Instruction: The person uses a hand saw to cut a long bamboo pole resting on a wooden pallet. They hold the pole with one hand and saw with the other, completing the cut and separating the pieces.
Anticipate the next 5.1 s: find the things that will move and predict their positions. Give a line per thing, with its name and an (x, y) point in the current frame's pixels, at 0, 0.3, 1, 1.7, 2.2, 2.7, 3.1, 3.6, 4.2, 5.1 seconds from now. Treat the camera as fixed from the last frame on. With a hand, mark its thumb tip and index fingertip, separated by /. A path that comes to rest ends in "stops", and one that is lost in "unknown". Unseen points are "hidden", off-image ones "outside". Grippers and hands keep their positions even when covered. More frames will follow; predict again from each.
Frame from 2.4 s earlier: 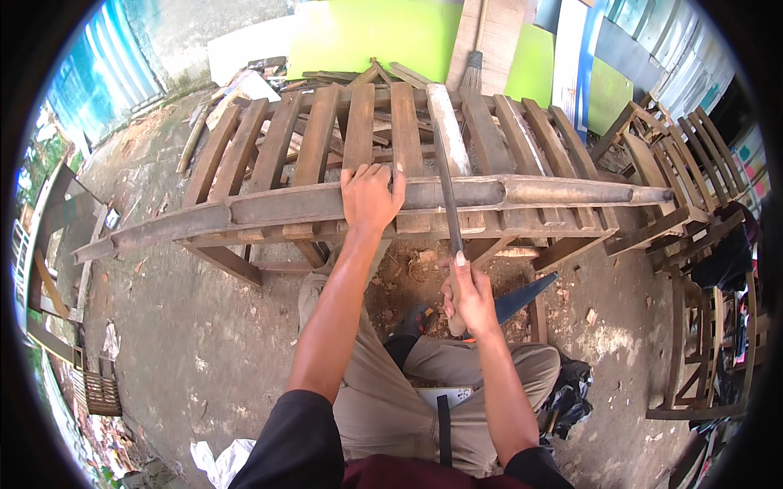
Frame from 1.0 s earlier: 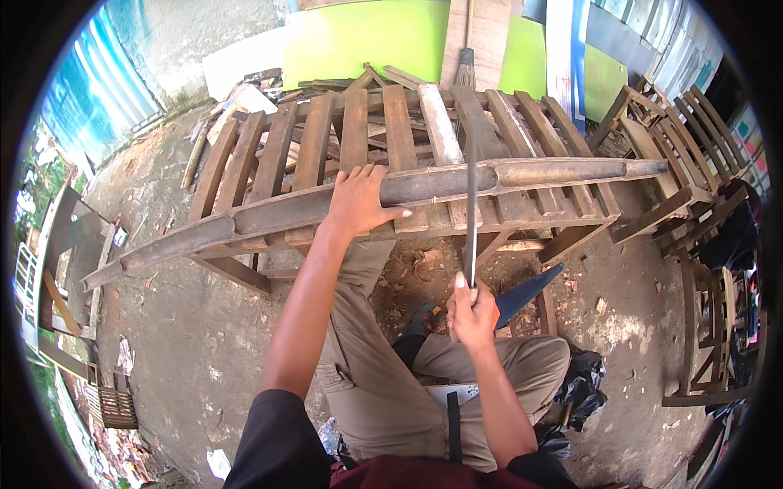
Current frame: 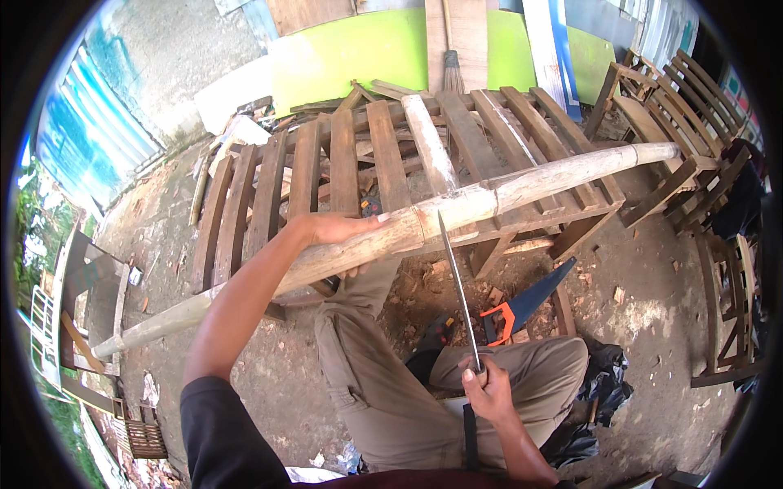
machete with wooden handle: (461, 297) (475, 293) (414, 278) (428, 215) (419, 217) (424, 225) (411, 205) (411, 212) (437, 247) (425, 259)
long split bamboo pole: (300, 268) (292, 317) (301, 347) (282, 261) (276, 267) (277, 270) (279, 308) (278, 302) stops
left hand: (387, 217)/(372, 257) (376, 286)/(373, 304) (384, 326)/(385, 327) (378, 242)/(367, 231) (408, 246)/(372, 209) (381, 202)/(370, 218) (364, 199)/(355, 216) (361, 206)/(356, 216) (363, 222)/(357, 230) (395, 257)/(362, 227)
right hand: (462, 371)/(463, 367) (471, 379)/(465, 372) (444, 343)/(457, 345) (446, 277)/(455, 296) (427, 260)/(440, 279) (440, 275)/(449, 298) (439, 234)/(457, 267) (433, 272)/(458, 293) (449, 305)/(469, 312) (421, 312)/(439, 327)

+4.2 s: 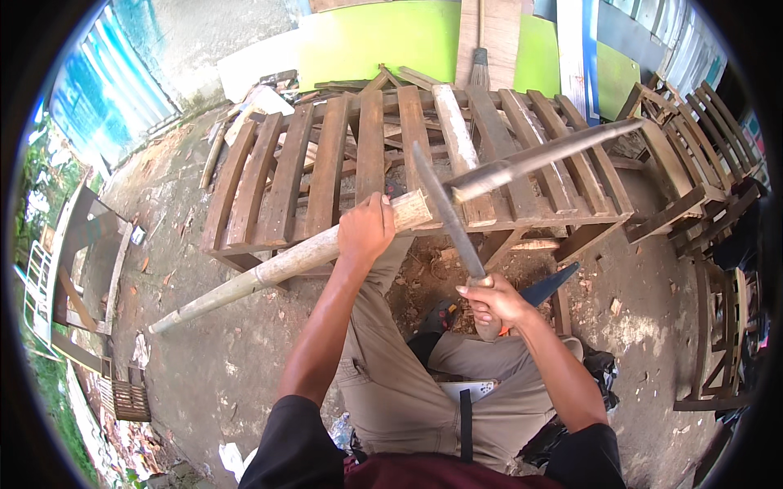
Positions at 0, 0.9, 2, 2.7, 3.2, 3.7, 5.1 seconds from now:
machete with wooden handle: (455, 230) (442, 240) (437, 250) (437, 254) (498, 290) (439, 298) (554, 303)
long split bamboo pole: (288, 264) (287, 272) (319, 261) (325, 262) (251, 326) (219, 356) (244, 359)
shorter split bamboo piece: (538, 156) (538, 156) (538, 156) (538, 156) hidden hidden (641, 208)
left hand: (386, 198)/(378, 206) (413, 236)/(383, 204) (408, 235)/(377, 208) (408, 234)/(379, 210) (334, 312)/(326, 299) (303, 351)/(300, 330) (651, 242)/(649, 183)
right hand: (461, 287)/(479, 296) (434, 291)/(448, 308) (444, 301)/(455, 311) (443, 308)/(454, 318) (474, 347)/(479, 351) (441, 364)/(452, 368) (511, 341)/(506, 347)

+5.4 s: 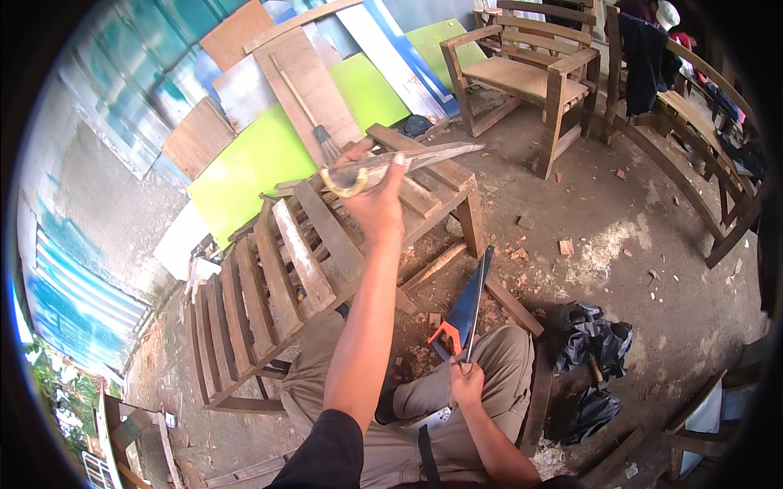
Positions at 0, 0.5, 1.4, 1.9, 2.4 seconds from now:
machete with wooden handle: (478, 312) (494, 313) (450, 325) (301, 413) (295, 408)
shorter split bamboo piece: (404, 163) (374, 251) (337, 375) (308, 383) (300, 417)
left hand: (398, 161)/(361, 153) (231, 316)/(218, 292) (256, 417)/(257, 391) (225, 433)/(233, 387) (243, 467)/(245, 394)
right hand: (450, 360)/(454, 370) (459, 358)/(460, 366) (427, 380)/(433, 383) (345, 463)/(360, 441) (352, 469)/(375, 457)

